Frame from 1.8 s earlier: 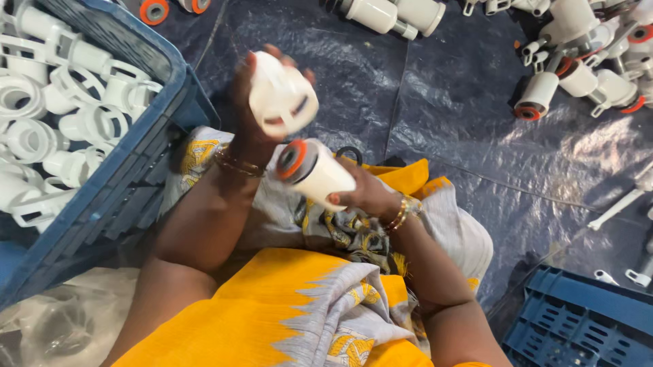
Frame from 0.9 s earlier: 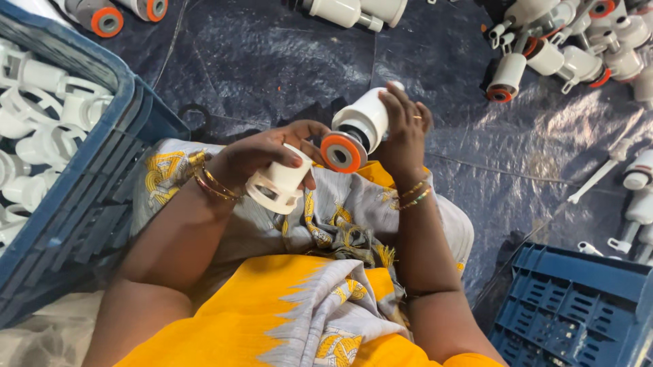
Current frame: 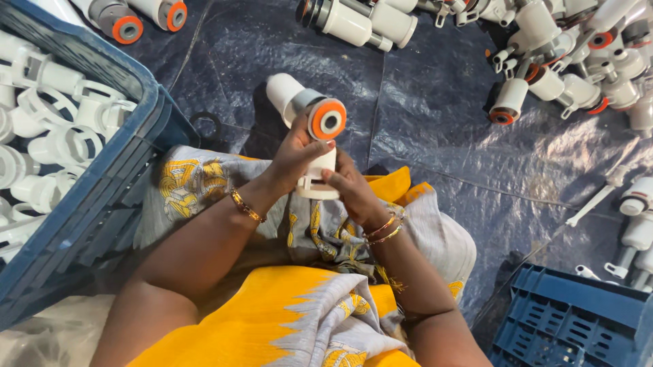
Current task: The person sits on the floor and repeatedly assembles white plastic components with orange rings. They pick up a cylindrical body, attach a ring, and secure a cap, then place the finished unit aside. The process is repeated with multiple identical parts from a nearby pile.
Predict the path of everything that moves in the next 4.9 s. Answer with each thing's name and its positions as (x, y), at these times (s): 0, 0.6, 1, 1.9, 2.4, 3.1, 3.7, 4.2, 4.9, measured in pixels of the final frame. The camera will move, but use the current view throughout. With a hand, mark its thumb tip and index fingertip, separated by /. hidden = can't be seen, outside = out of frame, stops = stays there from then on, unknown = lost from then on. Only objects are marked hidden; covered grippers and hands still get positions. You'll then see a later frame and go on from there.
white slotted plastic cap: (318, 173) (366, 145) (355, 151) (348, 141) (354, 146) (364, 140) (340, 163) (339, 195) (343, 192)
white cylindrical valve body with orange ring: (304, 106) (335, 161) (332, 145) (326, 108) (322, 114) (321, 114) (315, 127) (320, 145) (327, 145)
left hand: (328, 138)/(327, 105) (331, 144)/(346, 142) (335, 137)/(352, 138) (335, 130)/(336, 110) (337, 138)/(337, 122) (347, 145)/(342, 130) (343, 150)/(337, 124) (348, 181)/(345, 139) (343, 185)/(338, 168)
right hand: (327, 172)/(316, 148) (350, 151)/(374, 128) (329, 160)/(359, 133) (359, 156)/(356, 126) (363, 163)/(360, 145) (375, 153)/(360, 146) (351, 166)/(357, 131) (357, 134)/(339, 143) (432, 151)/(407, 138)

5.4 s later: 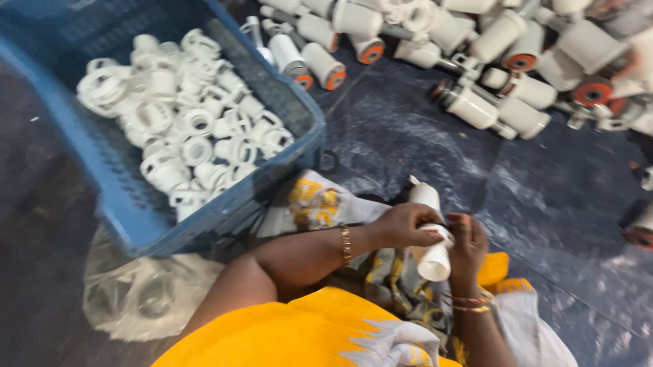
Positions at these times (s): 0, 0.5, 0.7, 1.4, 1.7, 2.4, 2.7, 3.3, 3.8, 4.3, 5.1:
white slotted plastic cap: (434, 254) (452, 256) (454, 262) (445, 260) (430, 271) (425, 198) (389, 180) (372, 159) hidden hidden (377, 170)
white cylindrical valve body with orange ring: (425, 205) (432, 208) (431, 210) (437, 210) (428, 210) (428, 219) (427, 209) (402, 206) (387, 195) (373, 184) (404, 209)
left hand: (447, 240)/(446, 224) (464, 245)/(455, 231) (467, 249)/(456, 236) (456, 255)/(449, 233) (441, 263)/(436, 243) (425, 170)/(437, 174) (395, 147)/(411, 148) (361, 126)/(369, 117) unknown
right hand: (460, 211)/(448, 212) (476, 217)/(469, 222) (473, 218)/(467, 223) (462, 213)/(460, 223) (445, 216)/(438, 228) (423, 225)/(442, 196) (409, 223)/(445, 194) (388, 231)/(423, 204) (373, 207)/(405, 180) (365, 222)/(397, 184) (389, 230)/(426, 201)

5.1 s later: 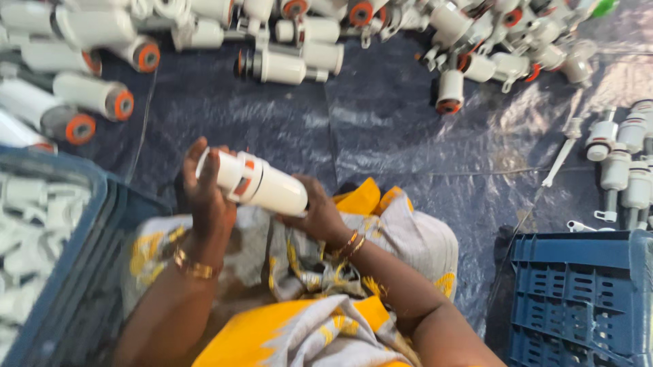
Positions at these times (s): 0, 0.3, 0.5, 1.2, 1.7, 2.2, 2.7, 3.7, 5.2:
white cylindrical valve body with orange ring: (278, 192) (284, 191) (282, 191) (274, 196) (273, 199) (271, 204) (271, 203) (271, 202) (285, 192)
left hand: (212, 153)/(203, 140) (216, 153)/(211, 141) (219, 155)/(212, 143) (217, 158)/(210, 147) (214, 158)/(210, 146) (210, 160)/(208, 147) (211, 159)/(208, 148) (213, 158)/(209, 148) (215, 152)/(215, 147)
right hand: (276, 218)/(292, 173) (281, 219)/(297, 175) (280, 219)/(296, 176) (278, 227)/(287, 186) (278, 231)/(283, 193) (278, 233)/(278, 198) (277, 232)/(279, 198) (277, 232)/(280, 199) (288, 218)/(302, 178)

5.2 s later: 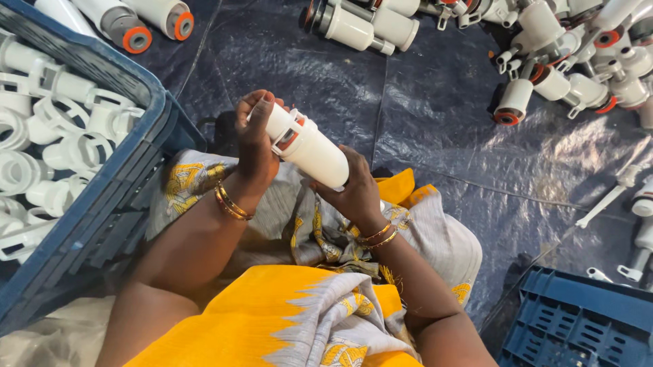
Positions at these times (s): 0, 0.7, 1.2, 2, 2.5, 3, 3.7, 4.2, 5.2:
white slotted plastic cap: (283, 128) (285, 128) (287, 130) (286, 156) (284, 149) (281, 128) (285, 131) (288, 138) (276, 141)
white cylindrical valve body with orange ring: (319, 159) (320, 169) (322, 171) (310, 206) (312, 204) (327, 158) (324, 162) (322, 170) (309, 175)
left hand: (265, 99)/(265, 94) (280, 107)/(278, 94) (281, 112)/(279, 98) (282, 136)/(285, 112) (278, 127)/(280, 106) (262, 104)/(260, 89) (275, 105)/(267, 88) (283, 113)/(282, 106) (263, 126)/(267, 116)
right hand: (315, 186)/(339, 149) (316, 200)/(328, 165) (317, 200)/(328, 170) (333, 211)/(294, 202) (324, 215)/(291, 207) (321, 188)/(339, 147) (318, 191)/(342, 148) (315, 196)/(327, 156) (301, 205)/(310, 168)

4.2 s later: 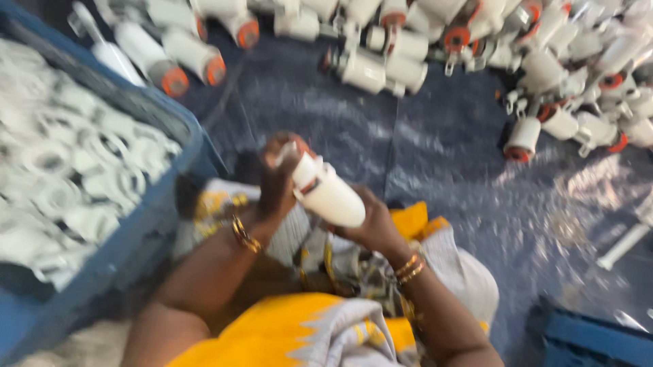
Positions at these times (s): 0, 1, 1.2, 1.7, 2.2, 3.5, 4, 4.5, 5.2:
white slotted plastic cap: (305, 171) (294, 173) (290, 177) (294, 167) (258, 156) (293, 160) (296, 161) (296, 163) (299, 170)
white cylindrical valve body with orange ring: (336, 202) (323, 206) (319, 210) (322, 209) (288, 186) (327, 188) (327, 195) (328, 199) (324, 213)
left hand: (301, 148)/(300, 141) (282, 160)/(287, 151) (280, 159)/(285, 148) (288, 147)/(287, 129) (278, 131)/(278, 126) (286, 133)/(280, 131) (287, 141)/(286, 131) (291, 147)/(289, 132) (295, 156)/(297, 136)
right hand: (329, 227)/(341, 189) (315, 235)/(325, 200) (317, 234)/(320, 203) (324, 224)/(316, 204) (281, 216)/(293, 179) (323, 213)/(345, 172) (318, 223)/(339, 180) (315, 226)/(337, 181) (326, 233)/(324, 204)

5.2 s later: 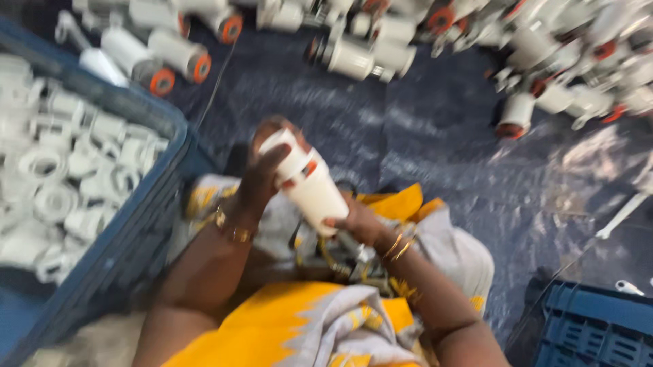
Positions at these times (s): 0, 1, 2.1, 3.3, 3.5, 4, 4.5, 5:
white slotted plastic cap: (290, 160) (286, 151) (289, 170) (325, 190) (324, 191) (366, 167) (341, 182) (346, 181)
white cylindrical valve body with orange ring: (319, 202) (324, 181) (377, 171) (348, 155) (344, 154) (327, 166) (337, 185) (342, 184)
left hand: (285, 145)/(286, 126) (288, 132)/(277, 123) (293, 147)/(309, 125) (326, 169)/(338, 149) (324, 169)/(331, 144) (321, 162)/(328, 162) (322, 166)/(331, 166) (324, 168)/(332, 174)
right hand: (323, 221)/(319, 193) (319, 206)/(341, 163) (367, 183)/(393, 146) (360, 178)/(367, 159) (331, 194)/(338, 177) (352, 184)/(364, 154) (325, 198)/(346, 162) (331, 196)/(348, 164)

